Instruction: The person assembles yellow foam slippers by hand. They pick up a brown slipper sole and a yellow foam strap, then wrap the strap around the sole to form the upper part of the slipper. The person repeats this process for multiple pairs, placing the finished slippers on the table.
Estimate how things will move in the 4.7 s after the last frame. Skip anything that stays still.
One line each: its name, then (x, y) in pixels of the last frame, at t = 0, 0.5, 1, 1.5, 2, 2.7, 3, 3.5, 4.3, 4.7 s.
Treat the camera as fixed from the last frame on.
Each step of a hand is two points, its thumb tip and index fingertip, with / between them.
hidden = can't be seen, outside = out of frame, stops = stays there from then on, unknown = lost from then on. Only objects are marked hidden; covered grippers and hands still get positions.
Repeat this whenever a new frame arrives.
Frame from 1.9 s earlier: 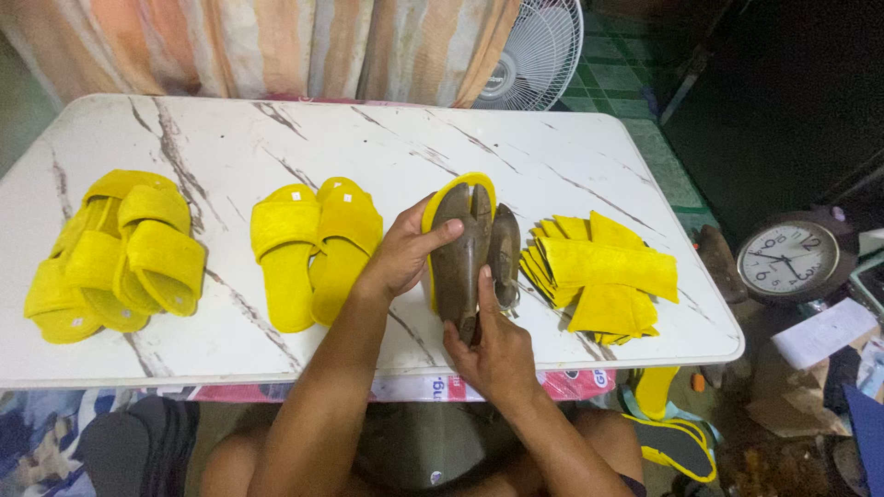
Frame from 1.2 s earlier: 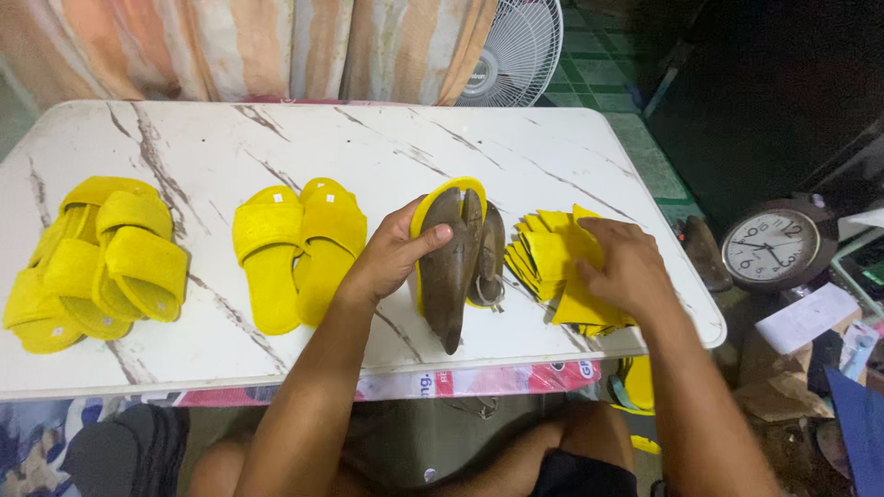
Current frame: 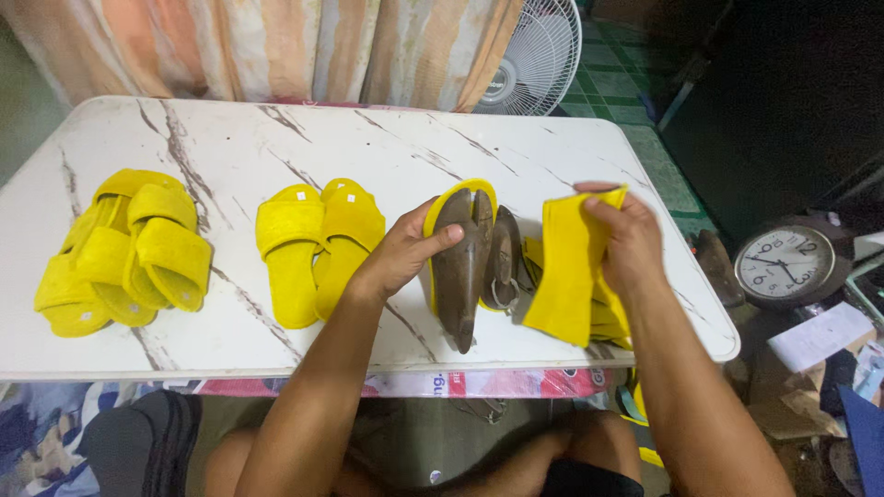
brown shoe last: (460, 262) (455, 274) (454, 265) (457, 265) (457, 267) (462, 283) (460, 284) (462, 285) (469, 287) (471, 284)
yellow slipper sole: (430, 262) (428, 270) (458, 191) (460, 191) (461, 192) (463, 199) stops
yellow foam strap: (570, 266) (495, 186) (447, 280) (451, 273) (454, 270) (473, 252) (469, 252) stops
left hand: (461, 230)/(471, 205) (458, 233)/(468, 211) (459, 239)/(470, 210) (459, 236)/(473, 201) (466, 239)/(472, 211) (454, 260)/(480, 212) stops
right hand: (587, 206)/(579, 189) (576, 214)/(577, 195) (496, 255)/(496, 251) (493, 257)/(496, 251) (499, 249)/(506, 247) (515, 236)/(522, 230) (517, 234)/(514, 226) (515, 224)/(512, 219) (488, 223)/(475, 211) (499, 217)/(478, 205)

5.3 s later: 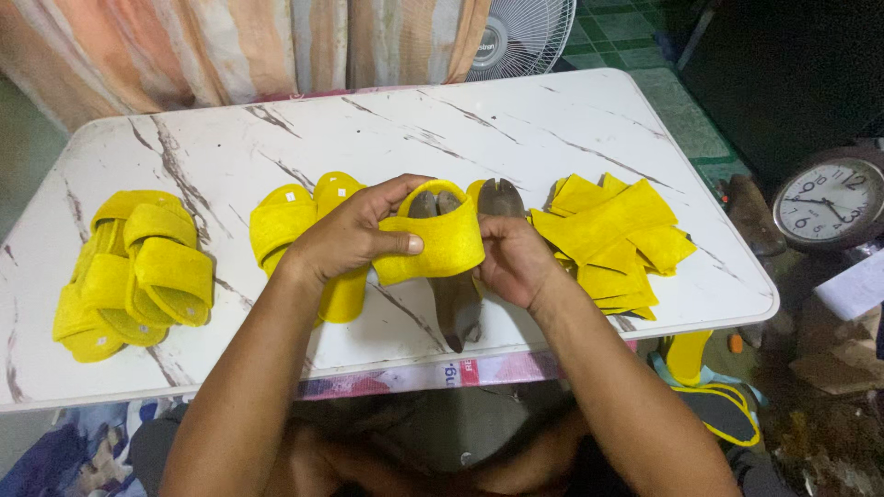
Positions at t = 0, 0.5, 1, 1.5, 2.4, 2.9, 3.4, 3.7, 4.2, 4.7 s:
brown shoe last: (453, 276) (444, 277) (445, 275) (463, 276) (476, 270) (480, 273) (490, 274) (487, 266) (487, 266) (490, 285)
yellow slipper sole: (434, 185) (423, 187) (422, 185) (436, 289) (445, 281) (450, 280) (458, 283) (454, 272) (452, 270) (451, 290)
yellow foam strap: (437, 244) (427, 246) (423, 244) (452, 249) (466, 233) (474, 240) (487, 240) (494, 222) (493, 219) (488, 233)
left hand: (421, 248)/(446, 194) (412, 249)/(435, 196) (415, 247)/(434, 191) (452, 246)/(444, 194) (430, 209)/(434, 210) (445, 203)/(455, 201) (483, 198)/(502, 188) (449, 218)/(478, 231) (443, 232)/(476, 231) (470, 247)/(506, 250)
right hand: (475, 226)/(454, 219) (450, 223)/(432, 217) (501, 199)/(453, 201) (472, 208)/(462, 197) (502, 201)/(499, 186) (504, 206)/(499, 190) (513, 201)/(509, 187) (526, 186)/(520, 175) (528, 181)/(522, 169) (510, 180)/(499, 169)

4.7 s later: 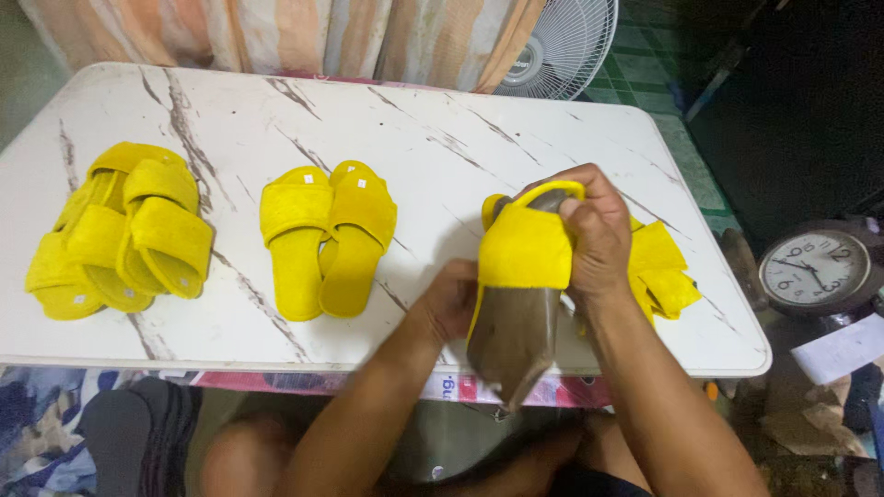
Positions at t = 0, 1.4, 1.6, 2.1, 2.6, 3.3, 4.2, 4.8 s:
brown shoe last: (519, 304) hidden hidden hidden hidden hidden (489, 274) (456, 314)
yellow slipper sole: (478, 304) (478, 257) (483, 253) (488, 255) (485, 264) (493, 271) (452, 260) (395, 202)
yellow foam strap: (525, 251) (485, 226) (485, 223) (490, 224) (486, 242) (494, 253) (464, 223) (392, 171)
left hand: (498, 261)/(533, 270) (478, 215)/(479, 195) (493, 238)/(479, 188) (483, 227)/(477, 190) (473, 211)/(479, 195) (462, 216)/(483, 207) (425, 182)/(463, 181) (325, 165)/(406, 156)
right hand: (565, 203)/(554, 190) (500, 224)/(493, 192) (506, 217)/(494, 190) (515, 213)/(499, 190) (531, 216)/(502, 195) (541, 214)/(506, 207) (493, 294)/(503, 268) (464, 344)/(489, 298)

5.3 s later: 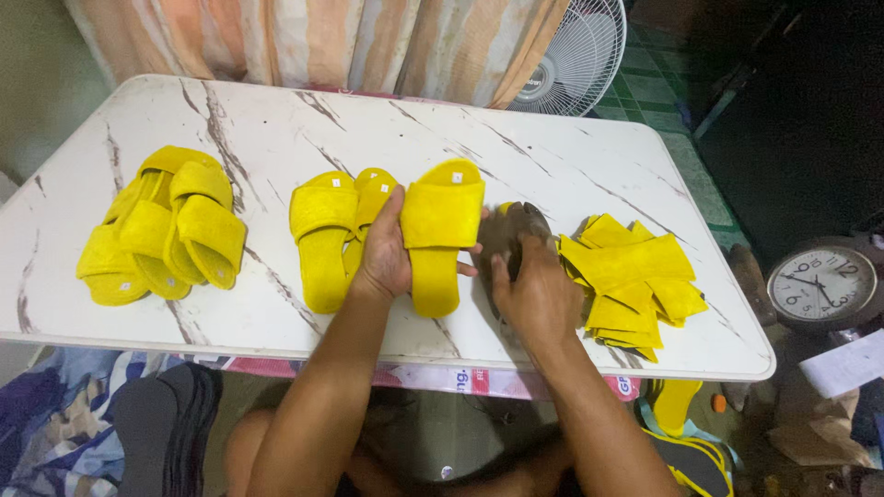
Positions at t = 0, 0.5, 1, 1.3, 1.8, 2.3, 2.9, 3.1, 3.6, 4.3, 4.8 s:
brown shoe last: (503, 255) (459, 224) stops
yellow slipper sole: (439, 237) (453, 259) (487, 242) (485, 242) (481, 244) stops
yellow foam strap: (442, 215) (456, 240) (496, 216) (493, 215) (487, 220) (488, 221) (483, 219) stops
yellow foam slipper: (370, 207) (370, 207) (370, 207) (372, 231) (408, 218) (411, 225) stops
left hand: (391, 182)/(465, 185) (412, 212)/(466, 222) (430, 260)/(419, 235) (388, 267)/(353, 236) (407, 238)/(404, 213) (409, 246)/(402, 215) stops
right hand: (497, 262)/(525, 233) (458, 287)/(464, 259) (487, 262)/(498, 235) (484, 266)/(495, 238) (479, 271)/(490, 236) (479, 272)/(490, 235) (479, 271)/(486, 238) stops

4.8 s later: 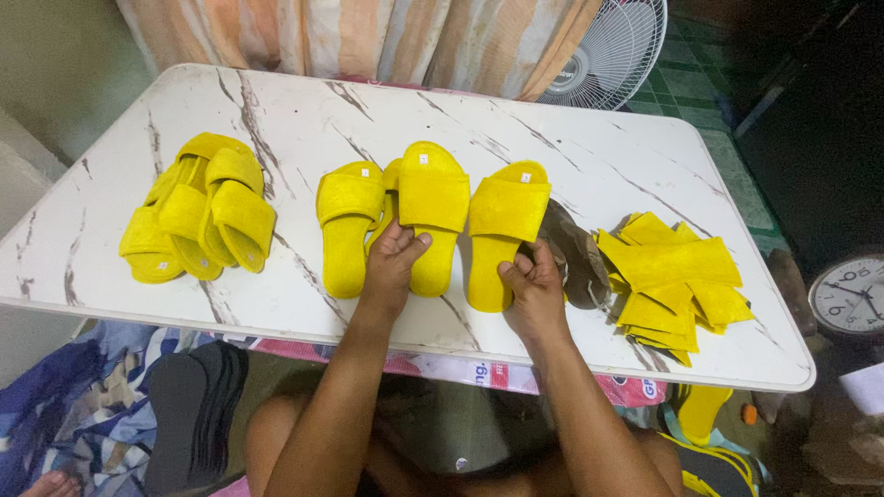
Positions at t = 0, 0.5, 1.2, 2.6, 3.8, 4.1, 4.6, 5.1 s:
yellow slipper sole: (503, 235) (503, 233) (516, 262) (415, 238) (391, 247) stops
yellow foam strap: (508, 208) (509, 208) (513, 262) (418, 194) (390, 223) stops
yellow foam slipper: (432, 217) (433, 217) (432, 229) (369, 220) (441, 278) (467, 282) (462, 216) (501, 227)
brown shoe last: (576, 257) (576, 257) (576, 257) (576, 257) (576, 257) (570, 251) (530, 290) (509, 281)
left hand: (429, 237)/(429, 208) (428, 237)/(428, 208) (432, 246)/(434, 221) (370, 243)/(366, 212) (431, 212)/(441, 210) (451, 217)/(465, 215) (417, 160)/(434, 151) (457, 176)/(490, 177)
right hand: (501, 265)/(510, 234) (502, 264)/(510, 234) (507, 270)/(512, 248) (419, 249)/(425, 227) (587, 243)/(590, 234) (573, 263)/(591, 252) (532, 344)/(552, 301) (496, 317)/(528, 275)

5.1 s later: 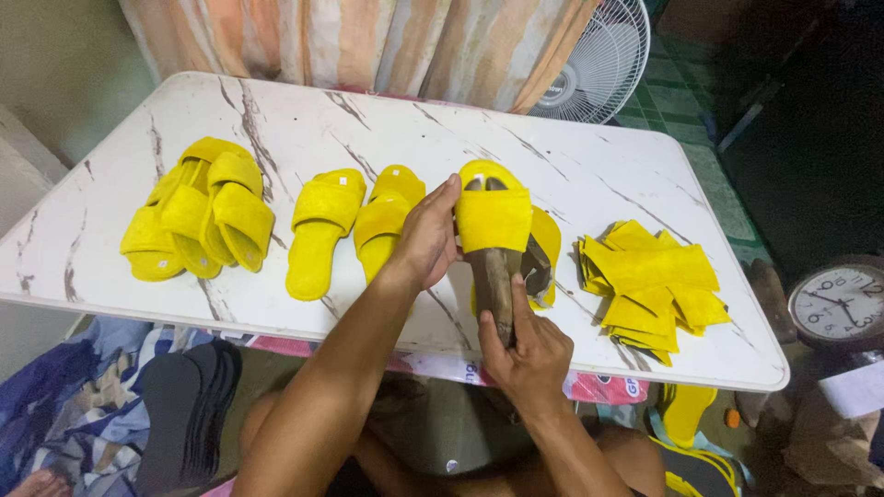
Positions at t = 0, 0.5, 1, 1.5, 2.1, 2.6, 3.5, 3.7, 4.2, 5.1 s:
yellow foam slipper: (493, 228) (489, 232) (482, 235) (483, 241) (488, 241) (512, 266) (491, 236) (454, 228) (406, 206) (360, 228)
brown shoe last: (496, 269) (491, 267) (479, 270) (478, 277) (482, 280) (500, 295) (486, 286) (468, 272) (436, 280) (468, 267)
yellow foam slipper: (320, 232) (320, 232) (320, 232) (320, 232) (320, 232) (320, 232) (320, 232) (320, 232) (320, 232) (306, 220)
left hand: (451, 178)/(483, 180) (486, 215)/(490, 188) (491, 248)/(492, 204) (489, 257)/(495, 214) (501, 259)/(498, 208) (497, 262)/(513, 230) (498, 254)/(473, 206) (465, 232)/(458, 201) (386, 186)/(420, 184) (338, 187)/(324, 169)
right hand: (488, 314)/(519, 273) (477, 308)/(512, 269) (547, 251)/(548, 235) (530, 209)/(508, 215) (531, 208)/(507, 211) (542, 242)/(541, 211) (514, 245)/(561, 186) (460, 312)/(496, 249) (444, 332)/(466, 278) (459, 271)/(476, 251)

